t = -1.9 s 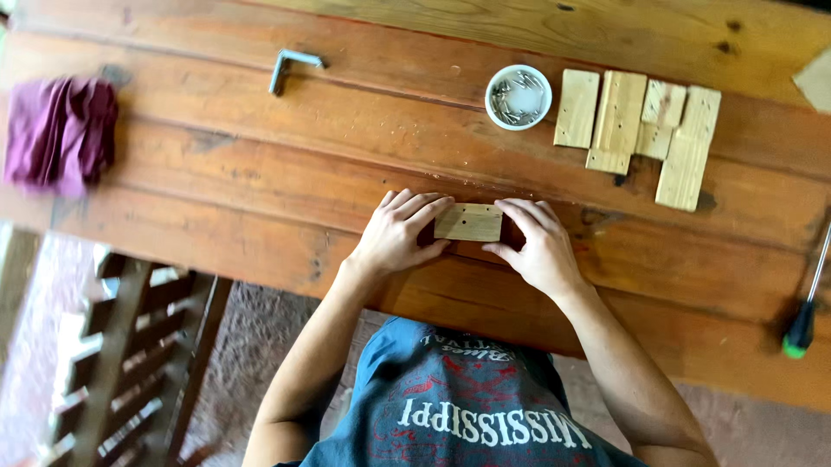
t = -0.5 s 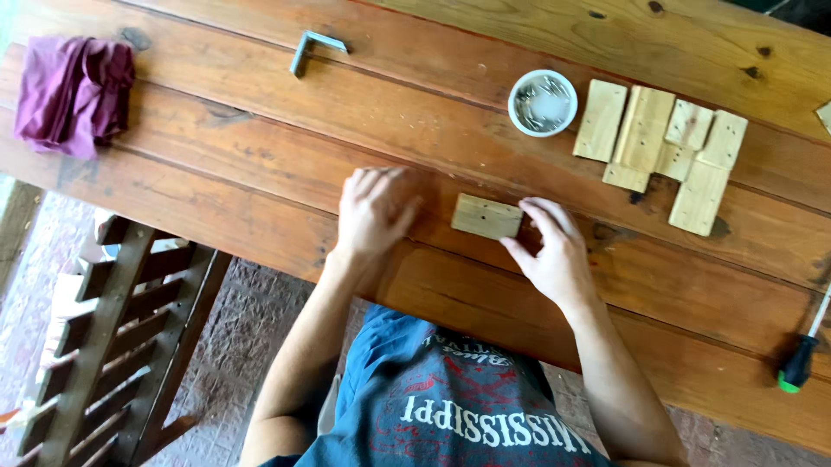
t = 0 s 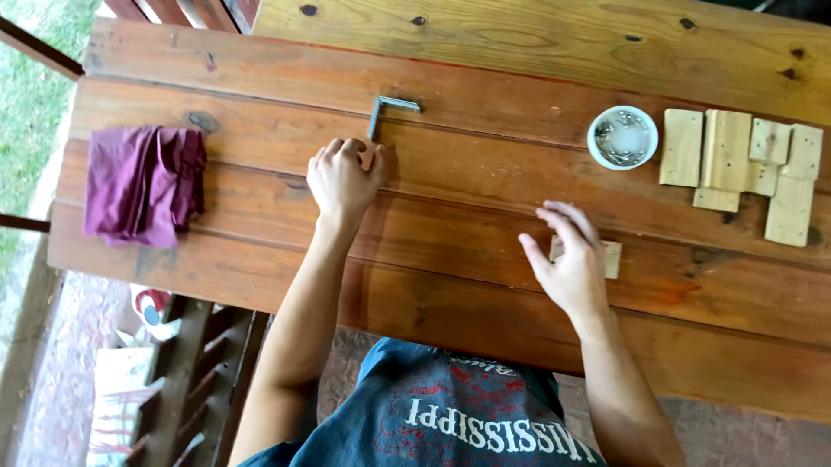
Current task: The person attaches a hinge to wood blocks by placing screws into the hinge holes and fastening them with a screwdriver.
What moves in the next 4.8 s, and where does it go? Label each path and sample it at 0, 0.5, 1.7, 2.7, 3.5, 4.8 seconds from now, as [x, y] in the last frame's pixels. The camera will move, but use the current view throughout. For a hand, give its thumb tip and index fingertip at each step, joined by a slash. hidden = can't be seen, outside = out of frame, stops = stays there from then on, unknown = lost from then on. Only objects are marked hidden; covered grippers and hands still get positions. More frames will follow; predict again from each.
small wood block with holes: [605, 259] [605, 259] [605, 259] [595, 258] [585, 259] [594, 265]
metal L-shaped hinge bracket: hidden [376, 111] [454, 183] [612, 274] [594, 272] [589, 265]
left hand: [377, 150]/[363, 151] [372, 147]/[370, 150] [431, 195]/[427, 205] [581, 287]/[580, 236] [563, 282]/[568, 244] [575, 270]/[578, 256]
right hand: [523, 234]/[537, 212] [485, 230]/[495, 211] [511, 253]/[523, 228] [636, 280]/[634, 270] [621, 275]/[620, 263] [605, 275]/[619, 264]

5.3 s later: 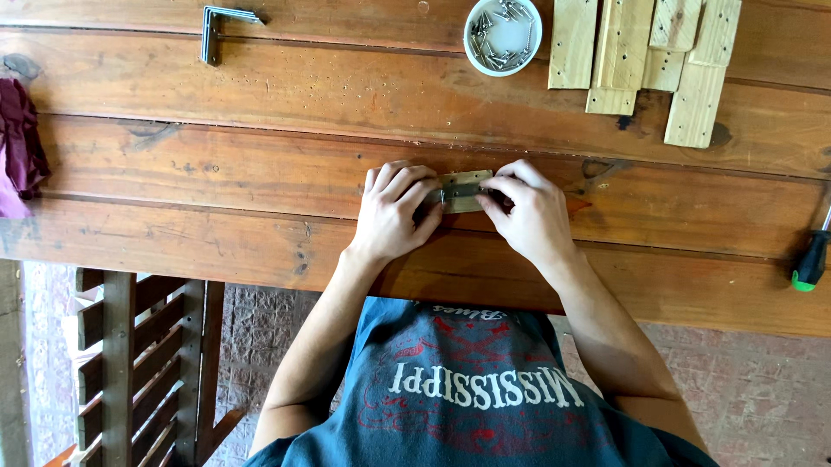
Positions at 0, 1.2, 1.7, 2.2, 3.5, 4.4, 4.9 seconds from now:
small metal screw: hidden hidden hidden [510, 57] [456, 188] hidden hidden
left hand: [443, 201]/[439, 188] [442, 204]/[441, 183] [445, 203]/[443, 179] [453, 209]/[445, 169] [450, 211]/[443, 177] [458, 221]/[442, 156] [581, 278]/[597, 239]
right hand: [481, 196]/[484, 187] [483, 197]/[482, 187] [493, 176]/[492, 164] [509, 62]/[509, 51] [458, 196]/[457, 184] [473, 199]/[477, 182] [597, 224]/[615, 210]

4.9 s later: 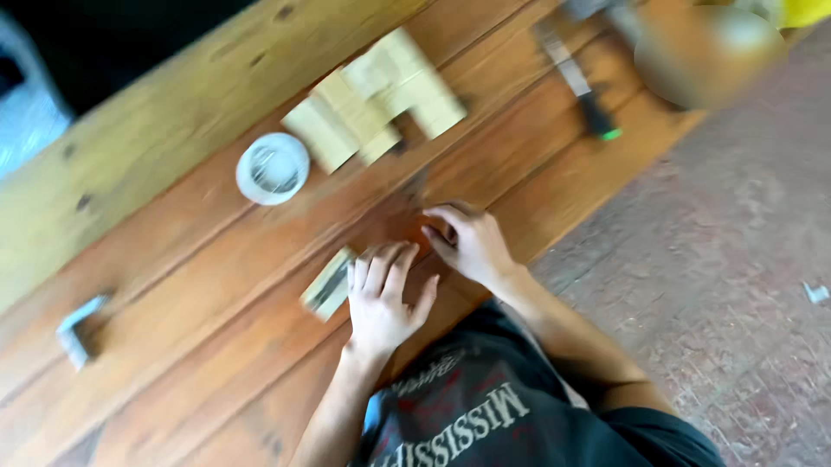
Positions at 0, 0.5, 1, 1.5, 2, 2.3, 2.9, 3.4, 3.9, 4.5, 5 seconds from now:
screwdriver with black and green handle: [580, 91] [583, 79] [546, 80] [426, 192] [403, 255] [403, 264] [405, 271] [402, 281] [404, 281] stops
left hand: [436, 277]/[417, 246] [576, 156]/[557, 111] [563, 147]/[546, 115] [392, 327]/[390, 351] [356, 295]/[290, 280] [359, 291]/[313, 285] [349, 299]/[314, 291] [344, 300]/[330, 305] [342, 310]/[333, 304] stops
right hand: [427, 227]/[425, 211] [592, 112]/[608, 89] [561, 104]/[565, 87] [449, 206]/[443, 195] [429, 256]/[422, 258] [430, 262]/[423, 267] [436, 267]/[425, 276] [443, 278]/[421, 288] [445, 284]/[420, 288] [437, 288]/[420, 280] [441, 286]/[428, 275]

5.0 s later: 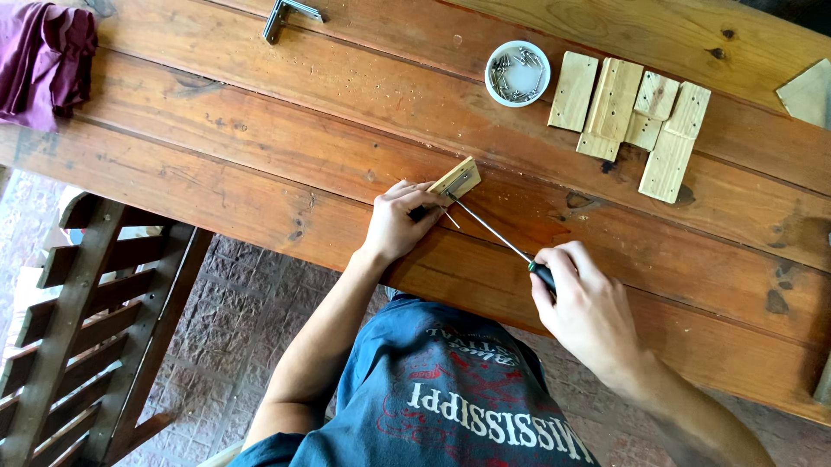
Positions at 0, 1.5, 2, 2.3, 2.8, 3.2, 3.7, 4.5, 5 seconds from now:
small wood block with holes: [453, 182] [453, 181] [454, 180] [450, 177] [450, 175] [449, 173] [452, 177] [448, 168] [441, 163]
metal L-shaped hinge bracket: [451, 189] [450, 189] [450, 188] [446, 186] [449, 184] [446, 182] [449, 186] [444, 178] [437, 176]
screwdriver with black and green handle: [512, 246] [507, 246] [512, 245] [518, 234] [501, 249] [501, 244] [506, 242] [504, 242] [538, 235]
left hand: [444, 209]/[446, 201] [440, 209]/[444, 201] [439, 208]/[443, 200] [438, 207]/[441, 199] [439, 204]/[442, 197] [437, 206]/[441, 200] [434, 205]/[442, 199] [429, 196]/[439, 193] [427, 190]/[437, 187]
right hand: [539, 279]/[540, 261] [533, 275]/[537, 263] [532, 272]/[534, 245] [531, 264]/[530, 258] [517, 274]/[511, 265] [525, 268]/[518, 259] [528, 268]/[525, 251] [520, 269]/[517, 250] [539, 260]/[549, 245]

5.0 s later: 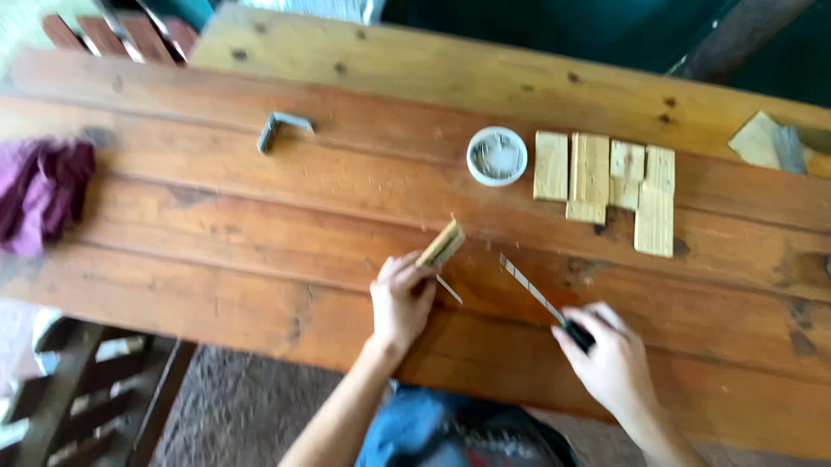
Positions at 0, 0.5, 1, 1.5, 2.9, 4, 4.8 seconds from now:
small wood block with holes: [441, 245] [476, 257] [477, 257] [470, 260] [457, 282] stops
metal L-shaped hinge bracket: [439, 258] [477, 288] [468, 286] [467, 283] [443, 273] stops
left hand: [430, 273]/[439, 269] [468, 291]/[471, 281] [465, 289]/[466, 271] [461, 293]/[459, 273] [436, 284]/[432, 269] stops
right hand: [556, 332]/[562, 315] [485, 279]/[482, 274] [478, 279]/[476, 273] [477, 283]/[473, 274] [469, 258]/[461, 257] [460, 265]/[460, 266] [467, 263]/[462, 261]

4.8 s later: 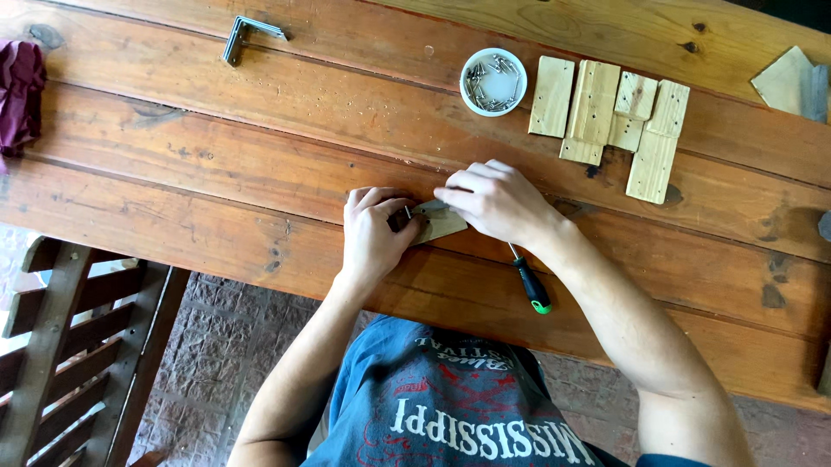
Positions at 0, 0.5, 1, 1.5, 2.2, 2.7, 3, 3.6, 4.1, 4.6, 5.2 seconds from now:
small wood block with holes: [440, 222] [437, 222] [442, 222] [433, 221] [450, 214] [446, 217] [451, 209] [454, 217] [453, 214] [446, 217] [447, 222]
metal L-shaped hinge bracket: [426, 209] [424, 207] [425, 208] [424, 208] [444, 205] [439, 206] [448, 202] [453, 224] [458, 241] [444, 243] [438, 239]
screwdriver with black and green handle: [518, 259] [518, 259] [518, 259] [518, 259] [520, 226] [506, 270] [524, 226] [496, 180] [492, 180] [491, 174] [480, 192]
small metal screw: hidden hidden hidden hidden [451, 202] [447, 202] [453, 201] [459, 217] [460, 215] [459, 220] [461, 222]
left hand: [419, 217]/[413, 206] [419, 216]/[413, 205] [420, 217]/[413, 205] [420, 217]/[413, 205] [450, 227]/[438, 176] [436, 242]/[422, 206] [439, 230]/[436, 201] [445, 241]/[444, 215] [457, 237]/[445, 201] [449, 235]/[447, 208] [441, 238]/[441, 219]
right hand: [452, 201]/[447, 199] [447, 195]/[454, 199] [452, 201]/[453, 199] [447, 200]/[452, 201] [518, 249]/[520, 235] [515, 279]/[505, 270] [497, 257]/[504, 249] [460, 222]/[481, 221] [460, 219]/[480, 217] [464, 208]/[472, 202] [462, 212]/[466, 207]

